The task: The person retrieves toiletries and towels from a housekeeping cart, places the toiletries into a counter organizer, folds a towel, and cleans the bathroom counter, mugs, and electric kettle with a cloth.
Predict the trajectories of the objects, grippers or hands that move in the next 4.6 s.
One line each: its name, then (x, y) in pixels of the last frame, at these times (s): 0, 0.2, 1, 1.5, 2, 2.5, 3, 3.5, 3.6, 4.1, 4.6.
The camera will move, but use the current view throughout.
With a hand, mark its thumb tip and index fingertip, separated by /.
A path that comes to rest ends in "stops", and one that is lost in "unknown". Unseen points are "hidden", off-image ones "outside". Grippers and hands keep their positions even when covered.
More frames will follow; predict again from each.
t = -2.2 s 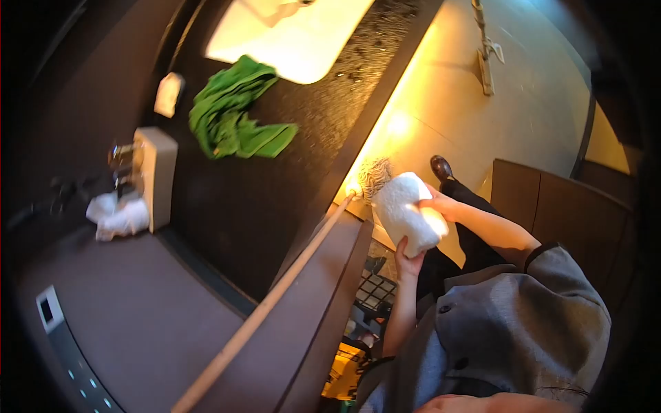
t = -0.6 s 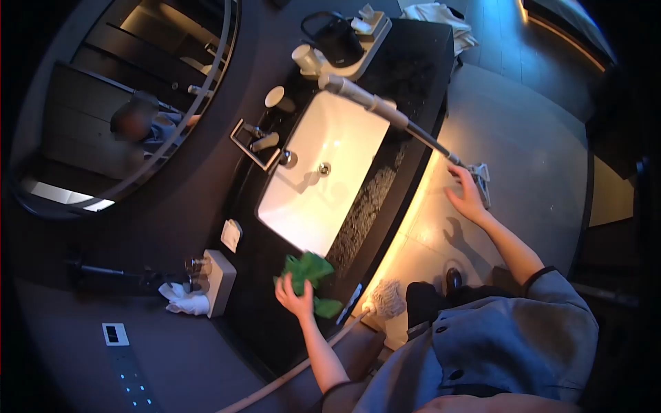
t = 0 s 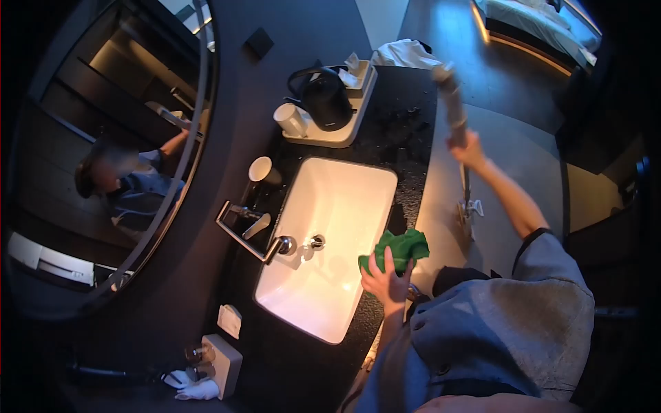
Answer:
green cleaning cloth: (398, 252) (398, 238) (409, 81) (398, 143) (386, 121) (387, 105) (400, 135) (348, 275) (353, 286) (337, 255) (337, 255)
flat mop with gray metal handle: (460, 145) (510, 103) (495, 87) (465, 82) (429, 77) (425, 78) stops
black electric kettle: (326, 100) (326, 100) (326, 100) (326, 100) (326, 100) (326, 100) (326, 100) (325, 100) (328, 97) (381, 128) (387, 129)
left hand: (409, 259)/(388, 247) (395, 235)/(378, 223) (428, 56)/(411, 51) (415, 122)/(392, 115) (384, 104)/(375, 91) (392, 97)/(383, 86) (419, 136)/(411, 118) (355, 266)/(340, 262) (361, 271)/(348, 270) (338, 126)/(337, 124) (357, 121)/(347, 121)
right hand: (448, 145)/(452, 138) (496, 77)/(504, 82) (484, 80)/(488, 79) (452, 83)/(456, 81) (420, 76)/(425, 69) (425, 82)/(425, 66) (398, 71)/(395, 57) (311, 67)/(314, 74) (324, 60)/(331, 69) (383, 79)/(393, 89) (379, 115)/(382, 106)

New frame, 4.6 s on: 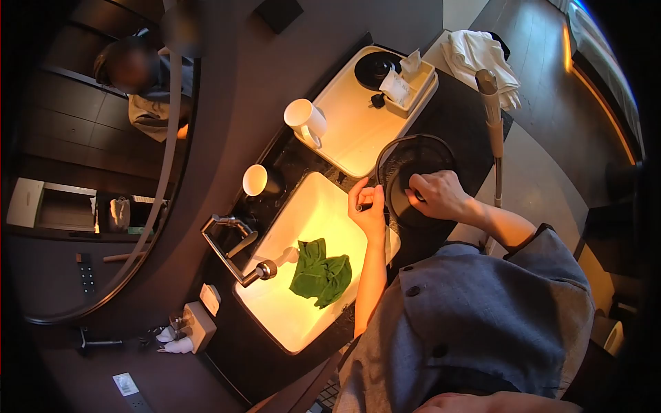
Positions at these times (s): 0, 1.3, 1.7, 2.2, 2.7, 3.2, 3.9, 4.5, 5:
green cleaning cloth: (319, 275) (319, 275) (319, 275) (319, 275) (319, 275) (319, 275) (319, 275) (317, 262) (392, 123)
black electric kettle: (415, 191) (406, 197) (405, 195) (357, 150) (364, 48) (363, 49) (373, 52) stops
small organizer box with tea bags: (407, 86) (407, 86) (407, 86) (407, 86) (407, 86) (409, 76) (405, 79) (416, 70) (464, 109)
left hand: (378, 185)/(366, 179) (340, 207)/(367, 201) (348, 201)/(368, 203) (280, 161)/(307, 158) (316, 39)/(331, 42) (319, 48)/(334, 50) (360, 87)/(346, 87) (317, 263)/(312, 263) (362, 110)/(354, 109)
right hand: (408, 196)/(419, 185) (406, 191)/(413, 184) (398, 198)/(383, 178) (517, 116)/(523, 102) (449, 60)/(444, 50) (415, 54)/(414, 52) (421, 72)/(417, 57) (437, 57)/(432, 60) (479, 96)/(475, 99)

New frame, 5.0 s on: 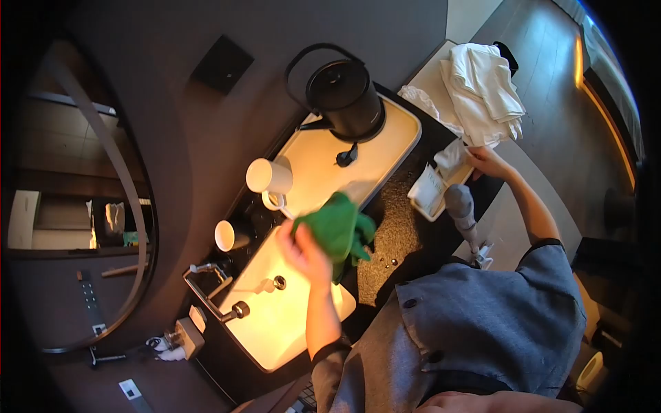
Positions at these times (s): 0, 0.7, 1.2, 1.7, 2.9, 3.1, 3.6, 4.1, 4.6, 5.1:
green cleaning cloth: (337, 229) (372, 176) (373, 185) (365, 188) (365, 188) (365, 188) (362, 191) (380, 99) (370, 146) (381, 159)
black electric kettle: (346, 99) (346, 99) (337, 93) (340, 97) (314, 105) (320, 98) (321, 114) (319, 131) (310, 141) (309, 142)
round black kettle base with plug: (367, 130) (367, 130) (367, 130) (361, 130) (339, 142) (347, 117) stops
left hand: (301, 225)/(294, 219) (414, 132)/(397, 116) (370, 193)/(358, 179) (330, 166)/(318, 164) (325, 170)/(306, 164) (328, 122)/(294, 108) (335, 122)/(315, 91) (337, 160)/(321, 124) (329, 165)/(311, 130) (328, 162)/(307, 128)
right hand: (466, 157)/(462, 157) (381, 106)/(355, 79) (360, 111)/(328, 96) (375, 67)/(368, 75) (339, 89)/(340, 87) (370, 138)/(365, 114) (383, 176)/(374, 171) (376, 27)/(370, 29) (346, 111)/(329, 107) (396, 133)/(383, 129)

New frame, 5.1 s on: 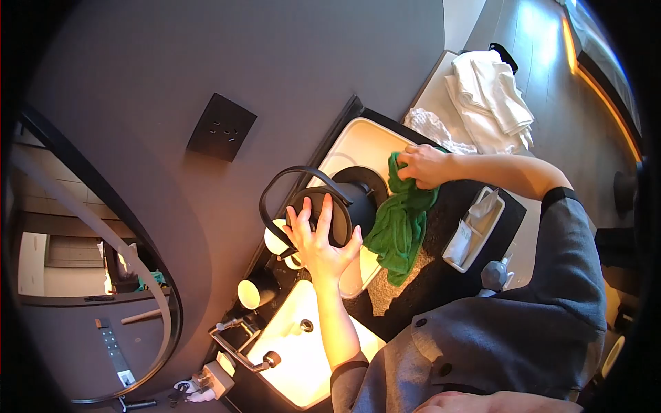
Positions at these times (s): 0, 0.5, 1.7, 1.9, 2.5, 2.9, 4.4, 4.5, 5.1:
green cleaning cloth: (405, 212) (402, 205) (409, 204) (408, 218) (397, 259) (381, 298) (382, 266) (379, 262) (360, 284)
black electric kettle: (333, 213) (331, 211) (348, 193) (345, 198) (347, 187) (353, 141) stops
round black kettle base with plug: (364, 184) (364, 184) (364, 184) (364, 184) (384, 199) hidden (369, 166) (368, 168) (368, 183)
left hand: (354, 231)/(328, 198) (345, 224)/(320, 196) (375, 220)/(359, 168) (370, 213)/(339, 172) (364, 224)/(362, 182) (378, 175)/(366, 139) (387, 231)/(393, 216) (395, 225)/(404, 213) (385, 249)/(381, 235)
right hand: (418, 181)/(404, 176) (381, 158)/(366, 152) (388, 167)/(369, 149) (429, 210)/(399, 185) (416, 265)/(382, 254) (393, 299)/(361, 284) (346, 203)/(332, 200) (349, 210)/(336, 207) (311, 266)/(302, 260)

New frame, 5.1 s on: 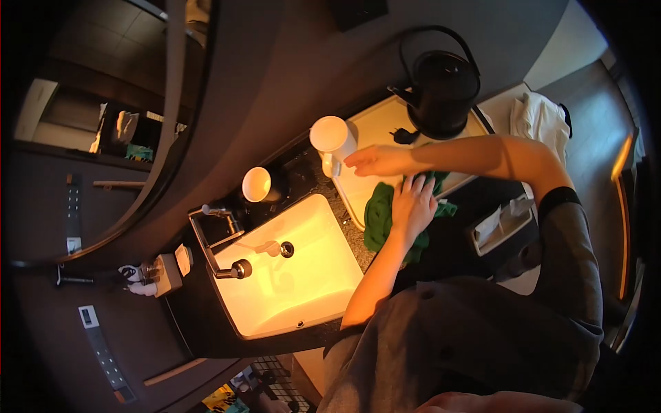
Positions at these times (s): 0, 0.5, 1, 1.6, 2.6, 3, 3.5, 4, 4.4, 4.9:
green cleaning cloth: (398, 215) (382, 217) (389, 196) (372, 188) (393, 217) (389, 247) (382, 240) stops
white mug: (334, 138) (339, 125) (375, 105) (373, 102) (360, 112) (368, 114) stops
black mug with white interior: (262, 186) (262, 186) (262, 186) (262, 186) (262, 186) (262, 186) (261, 186) (271, 231) (303, 269) (364, 299)
left hand: (430, 195)/(432, 180) (410, 201)/(408, 192) (389, 125)/(385, 118) (324, 176)/(323, 175) (401, 197)/(378, 175) (393, 223)/(377, 214) (283, 186)/(237, 202) (290, 238)/(238, 240) (278, 280)/(295, 265) (345, 330)/(358, 278)
right hand: (358, 173)/(347, 165) (345, 139)/(349, 148) (398, 128)/(407, 143) (392, 121)/(397, 136) (374, 129)/(381, 141) (379, 131)/(384, 142) (455, 135)/(442, 128) (444, 338)/(444, 324) (321, 266)/(323, 252) (378, 267)/(365, 272)

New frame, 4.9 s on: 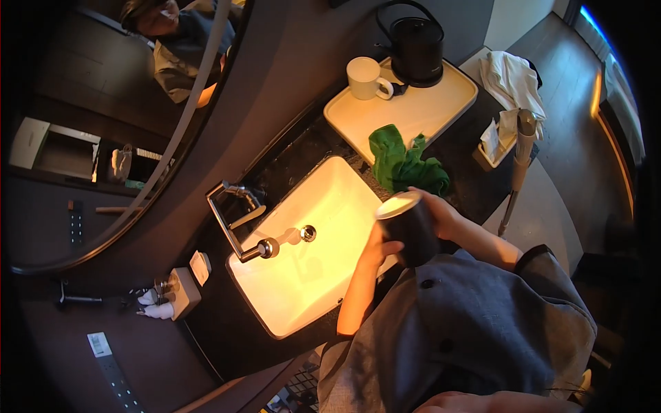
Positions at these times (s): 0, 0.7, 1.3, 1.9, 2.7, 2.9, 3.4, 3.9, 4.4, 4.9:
green cleaning cloth: (406, 165) (421, 171) (414, 172) (390, 214) (384, 199) (384, 241) (405, 168) (401, 156) (399, 215) (398, 169)
black mug with white interior: (407, 227) (430, 171) (419, 245) (428, 162) (445, 186) (436, 190) (439, 201) (410, 218) (390, 152) (399, 145)
left hand: (403, 246)/(397, 198) (455, 197)/(436, 171) (445, 197)/(445, 181) (349, 220)/(345, 200) (370, 236)/(363, 229) (336, 256)/(333, 246) (434, 245)/(445, 212) (374, 222)/(395, 194) (369, 229)/(352, 212) (419, 198)/(409, 182)
right hand: (411, 185)/(400, 196) (466, 170)/(456, 175) (434, 205)/(437, 207) (444, 130)/(450, 150) (490, 184)/(485, 198) (481, 191)/(481, 197) (433, 221)/(452, 218) (408, 170)/(410, 191) (419, 124)/(426, 149) (426, 148)/(428, 170)

